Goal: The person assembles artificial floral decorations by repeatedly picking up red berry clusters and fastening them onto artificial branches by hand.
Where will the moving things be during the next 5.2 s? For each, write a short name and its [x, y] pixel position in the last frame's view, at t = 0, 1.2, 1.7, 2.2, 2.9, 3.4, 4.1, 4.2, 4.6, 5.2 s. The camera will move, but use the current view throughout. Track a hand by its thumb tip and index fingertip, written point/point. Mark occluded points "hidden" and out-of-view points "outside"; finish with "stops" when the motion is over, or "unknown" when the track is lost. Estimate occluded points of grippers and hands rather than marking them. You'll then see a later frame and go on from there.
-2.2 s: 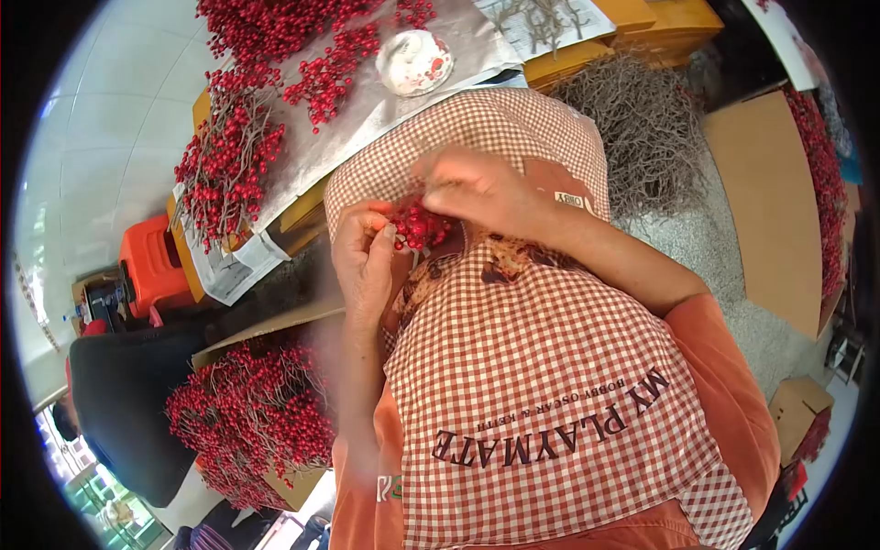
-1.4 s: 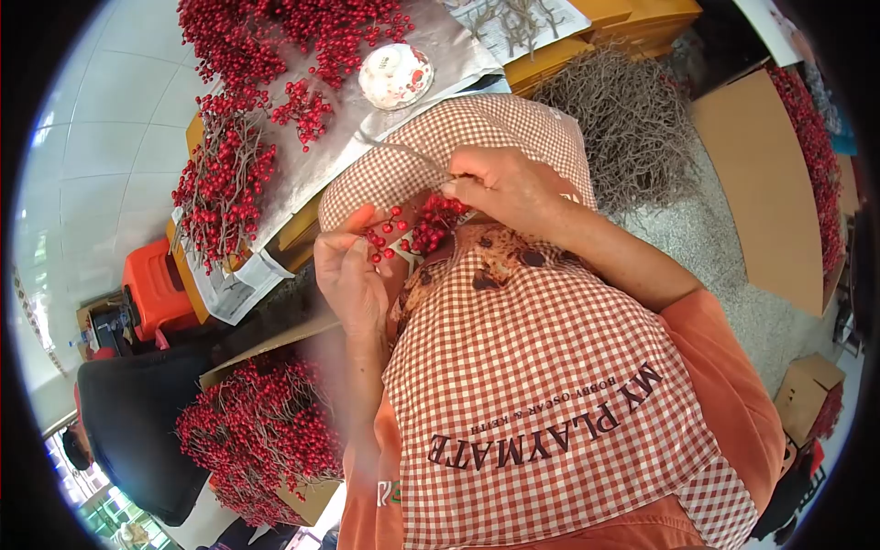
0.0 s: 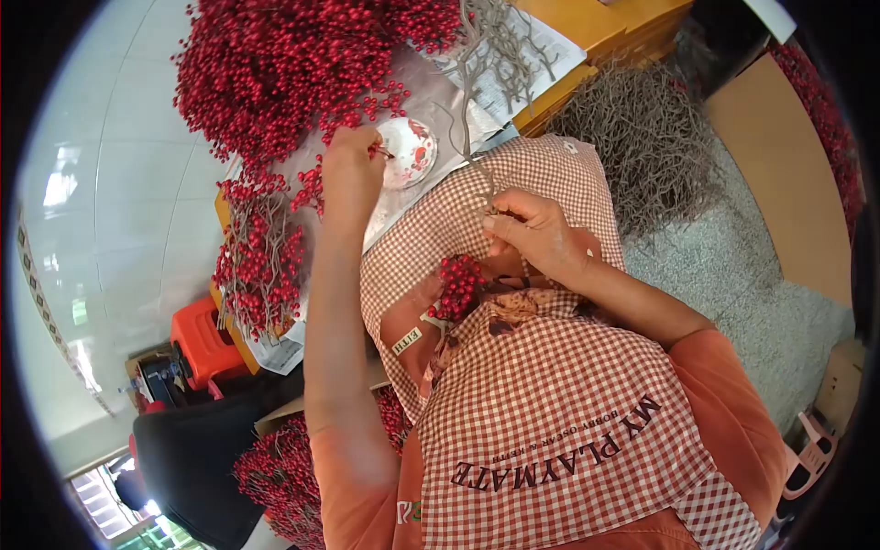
gray-brown artificial branch: [470, 154] [453, 184] [425, 243] [407, 251] [399, 264] [402, 255] [403, 256] [401, 258] [423, 276] [455, 218]
red berry cluster: [374, 148] [406, 246] [436, 280] [432, 287] [437, 289] [438, 286] [440, 289] [438, 290] [443, 261] [502, 203]
left hand: [376, 146]/[373, 139] [422, 237]/[420, 232] [455, 272]/[452, 262] [441, 273]/[441, 268] [450, 275]/[449, 268] [455, 272]/[452, 266] [462, 277]/[461, 270] [464, 279]/[459, 268] [411, 273]/[418, 270] [432, 277]/[429, 269]
right hand: [488, 222]/[483, 220] [480, 240]/[472, 235] [465, 271]/[463, 273] [471, 266]/[464, 266] [476, 269]/[478, 274] [481, 266]/[482, 271] [479, 269]/[482, 274] [478, 271]/[478, 275] [482, 265]/[474, 246] [487, 242]/[495, 244]

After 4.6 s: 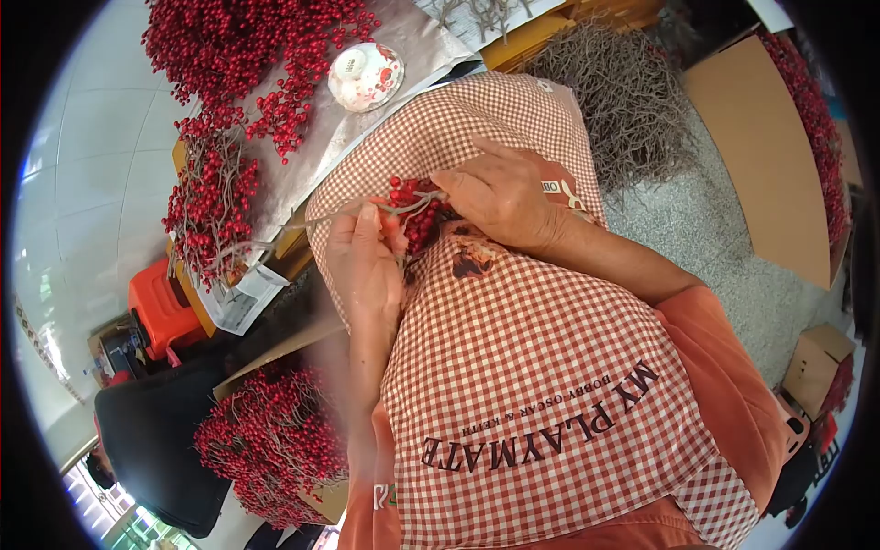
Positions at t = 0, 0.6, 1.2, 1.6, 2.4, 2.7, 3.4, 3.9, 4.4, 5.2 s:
gray-brown artificial branch: [378, 209] [418, 142] [388, 133] [394, 121] [427, 64] [402, 112] [361, 204] [371, 190] [372, 187] [388, 224]
red berry cluster: [401, 192] [475, 126] [467, 132] [452, 132] [510, 103] [475, 123] [455, 184] [457, 173] [464, 173] [464, 192]
red berry cluster: hidden hidden [402, 205] [422, 196] [318, 74] [361, 152] [392, 241] [402, 226] [402, 227] [419, 240]
left hand: [364, 206]/[372, 202] [389, 213]/[385, 203] [391, 209]/[393, 192] [430, 212]/[408, 172] [320, 77]/[324, 73] [363, 162]/[360, 151] [403, 225]/[402, 214] [412, 210]/[413, 199] [409, 211]/[409, 201] [428, 225]/[429, 210]
right hand: [447, 198]/[439, 174] [455, 170]/[464, 173] [446, 168]/[443, 166] [429, 173]/[427, 167] [475, 128]/[468, 120] [451, 149]/[445, 151] [436, 216]/[427, 209] [442, 206]/[432, 197] [448, 210]/[439, 201] [454, 224]/[445, 213]

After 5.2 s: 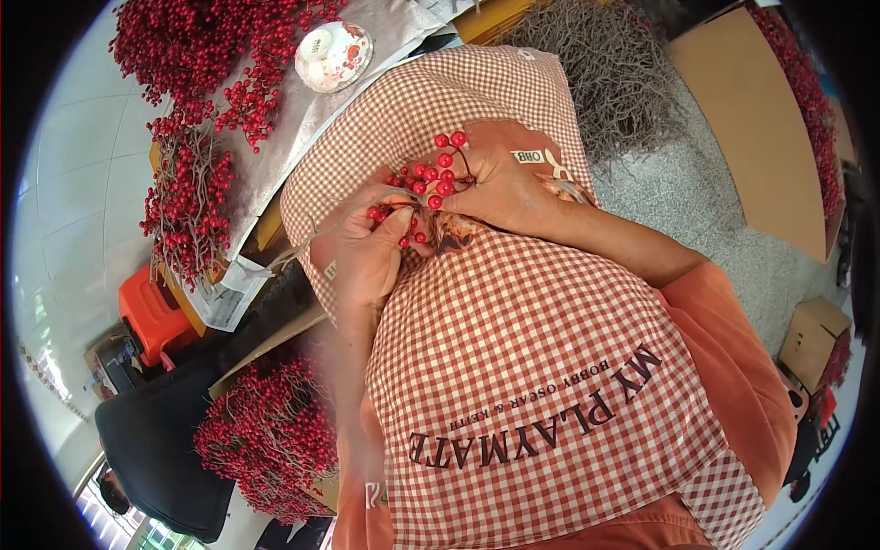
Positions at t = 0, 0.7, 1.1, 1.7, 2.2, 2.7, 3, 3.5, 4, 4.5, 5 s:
gray-brown artificial branch: [360, 209] [328, 160] [348, 118] [423, 110] [413, 165] [385, 212] [381, 192] [384, 147] [369, 125] [386, 105] [399, 93]
red berry cluster: [440, 169] [405, 101] [445, 178] [523, 163] [524, 193] [499, 132] hidden hidden hidden hidden hidden
red berry cluster: [395, 224] hidden hidden hidden hidden [483, 214] [483, 197] [454, 199] [455, 202] [464, 174] [459, 193]
red berry cluster: hidden hidden hidden hidden [385, 208] [402, 239] [396, 230] [391, 196] [385, 187] [389, 171] [382, 176]
left hand: [403, 207]/[403, 191] [338, 155]/[350, 136] [424, 130]/[417, 114] [372, 202]/[361, 201] [382, 220]/[374, 207] [379, 250]/[372, 234] [367, 241]/[366, 235] [379, 222]/[364, 196] [400, 195]/[379, 158] [359, 204]/[332, 168] [392, 166]/[382, 146]
right hand: [431, 204]/[421, 193] [492, 137]/[494, 106] [389, 125]/[383, 91] [457, 120]/[478, 121] [447, 175]/[457, 171] [404, 214]/[410, 206] [404, 193]/[404, 183] [389, 146]/[402, 137] [390, 145]/[407, 141] [407, 130]/[422, 126] [394, 139]/[412, 139]

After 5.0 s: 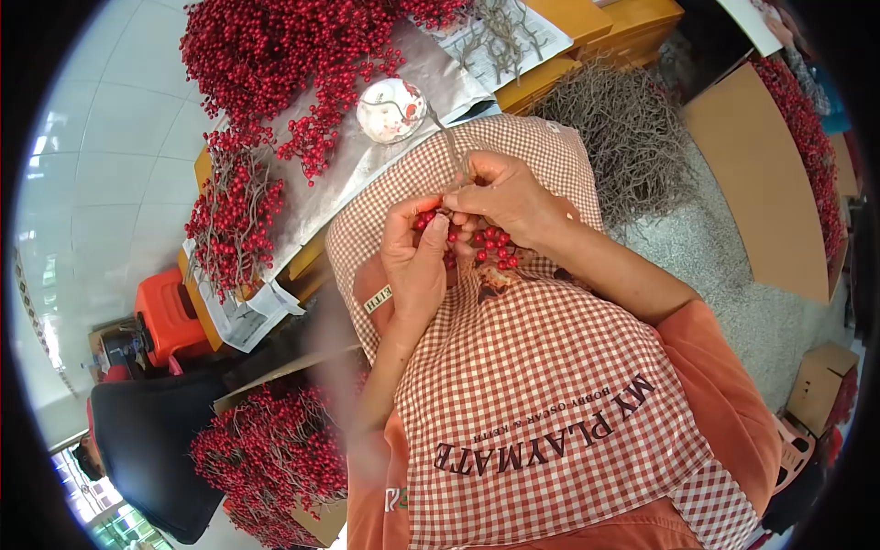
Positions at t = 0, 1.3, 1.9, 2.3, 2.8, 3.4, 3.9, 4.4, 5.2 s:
gray-brown artificial branch: [454, 158] [433, 183] [427, 198] [426, 202] [433, 205] [440, 195] [495, 188] [457, 273] [459, 251]
red berry cluster: hidden hidden hidden hidden hidden hidden hidden [558, 216] [580, 230]
red berry cluster: [495, 247] [515, 257] [487, 284] [490, 284] [488, 285] [480, 246] [495, 220] [509, 196] [539, 196]
red berry cluster: [433, 227] [395, 237] [398, 267] [403, 263] [407, 267] [405, 228] [489, 220] [516, 292] [514, 289]
left hand: [443, 220]/[435, 201] [404, 227]/[396, 217] [414, 255]/[405, 247] [421, 253]/[412, 245] [426, 253]/[421, 247] [418, 215]/[416, 212] [424, 258]/[416, 255] [434, 266]/[430, 251] [350, 101]/[361, 95]
right hand: [446, 197]/[461, 199] [452, 212]/[450, 214] [438, 233]/[432, 232] [436, 236]/[444, 234] [444, 238]/[443, 236] [434, 193]/[436, 193] [500, 165]/[485, 153] [457, 263]/[459, 261] [472, 235]/[468, 236]

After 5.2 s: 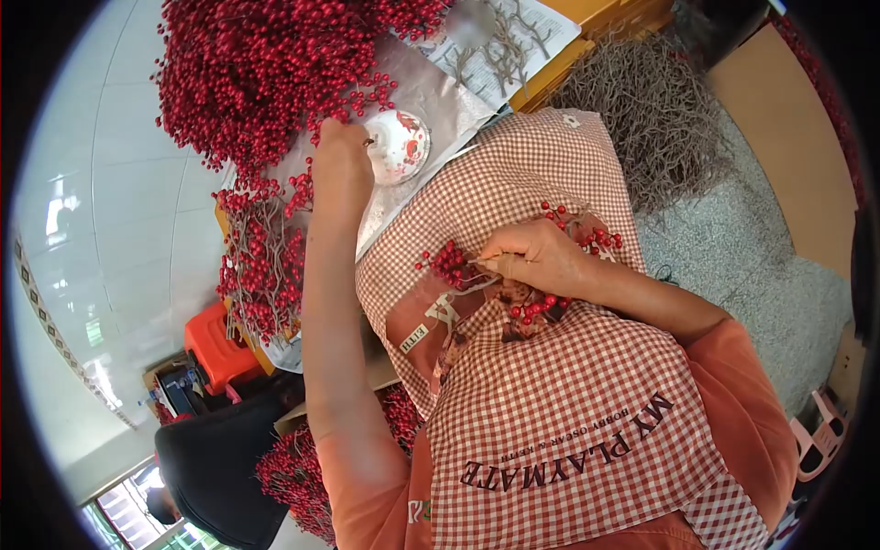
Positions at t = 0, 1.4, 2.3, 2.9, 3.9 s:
gray-brown artificial branch: [481, 279] [475, 289] [486, 293] [452, 188] [246, 259]
red berry cluster: [600, 242] [573, 233] [576, 224] hidden hidden
red berry cluster: [554, 213] [526, 209] [532, 206] hidden hidden
red berry cluster: [539, 309] [518, 316] [518, 311] [505, 254] hidden
red berry cluster: [366, 140] [422, 294] [437, 297] [380, 161] hidden
left hand: [355, 144]/[364, 136] [443, 283]/[438, 275] [460, 282]/[452, 275] [462, 265]/[432, 222] [206, 258]/[205, 259]
right hand: [492, 261]/[489, 263] [472, 278]/[468, 271] [480, 269]/[485, 269] [429, 167]/[421, 171] [555, 43]/[554, 39]

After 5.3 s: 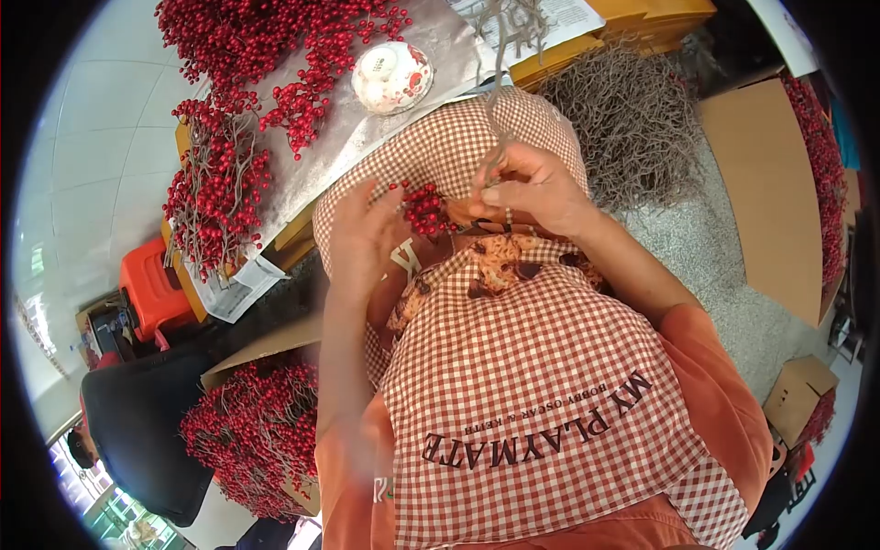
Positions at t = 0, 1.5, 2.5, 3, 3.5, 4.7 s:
gray-brown artificial branch: [495, 117] [422, 133] [499, 89] [485, 113] [390, 187] [398, 156]
red berry cluster: hidden [421, 235] [374, 62] [350, 150] [404, 231] [421, 243]
left hand: [393, 216]/[396, 197] [433, 232]/[427, 220] [371, 67]/[367, 57] [373, 144]/[370, 140] [420, 223]/[420, 214] [441, 234]/[442, 222]
right hand: [488, 190]/[482, 179] [452, 217]/[451, 209] [510, 169]/[515, 165] [500, 162]/[501, 168] [462, 209]/[459, 215] [467, 219]/[466, 226]

